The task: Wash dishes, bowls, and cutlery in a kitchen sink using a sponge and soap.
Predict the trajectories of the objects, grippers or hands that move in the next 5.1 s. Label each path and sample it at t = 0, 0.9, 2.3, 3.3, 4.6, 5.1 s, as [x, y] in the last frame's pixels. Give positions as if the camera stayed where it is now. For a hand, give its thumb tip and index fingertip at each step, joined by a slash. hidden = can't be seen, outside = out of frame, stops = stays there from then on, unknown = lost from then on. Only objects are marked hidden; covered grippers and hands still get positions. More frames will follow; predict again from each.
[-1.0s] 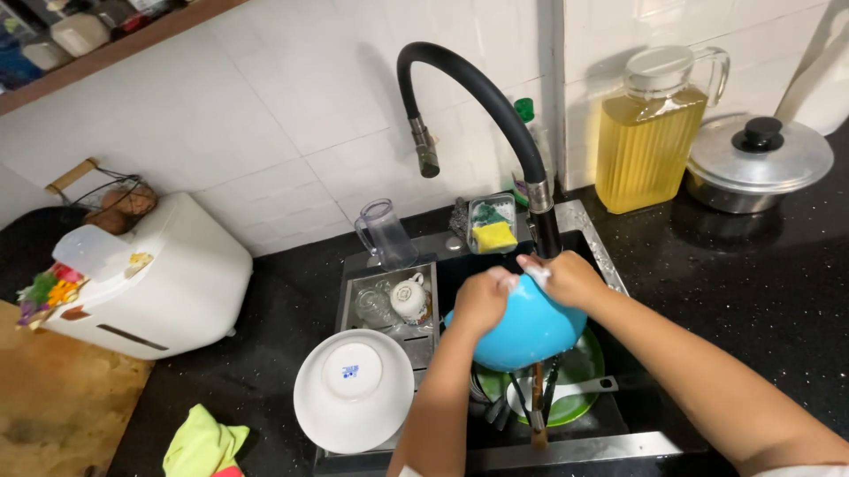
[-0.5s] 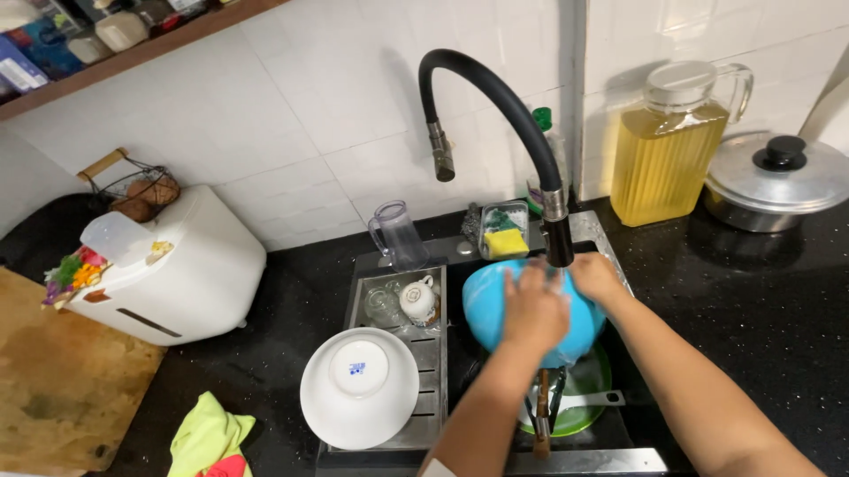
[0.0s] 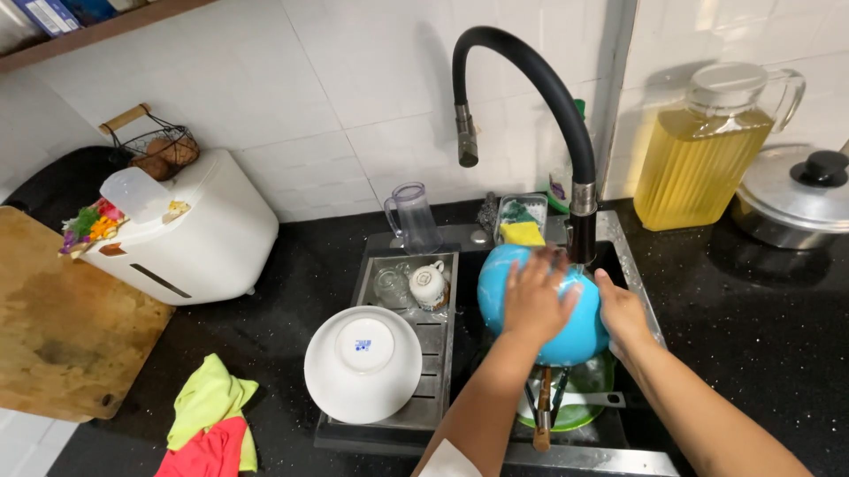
large blue plastic bowl: [544, 306] [539, 307] [576, 325] [620, 322] [598, 301] [569, 280]
left hand: [579, 290]/[567, 258] [486, 293]/[488, 306] [523, 367]/[504, 371] [496, 324]/[507, 322] [528, 354]/[538, 351] [504, 332]/[512, 311]
right hand: [601, 274]/[589, 297] [576, 250]/[573, 252] [641, 269]/[623, 281] [690, 273]/[666, 240] [664, 254]/[659, 238] [651, 269]/[656, 257]

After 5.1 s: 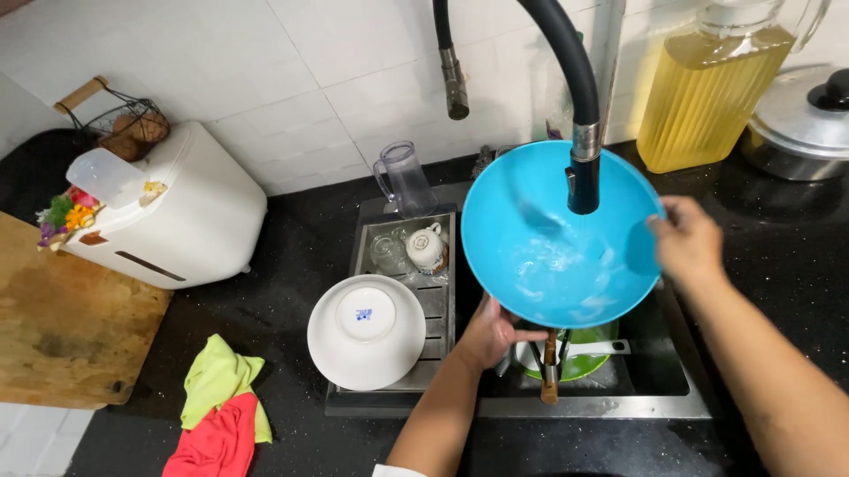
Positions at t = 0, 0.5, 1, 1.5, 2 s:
large blue plastic bowl: [564, 235] [529, 264] stops
left hand: [499, 293]/[508, 271] [491, 326]/[477, 280] stops
right hand: [648, 217]/[653, 205] [590, 260]/[594, 222] [555, 291]/[553, 289] [546, 275]/[544, 271] [547, 300]/[538, 274]

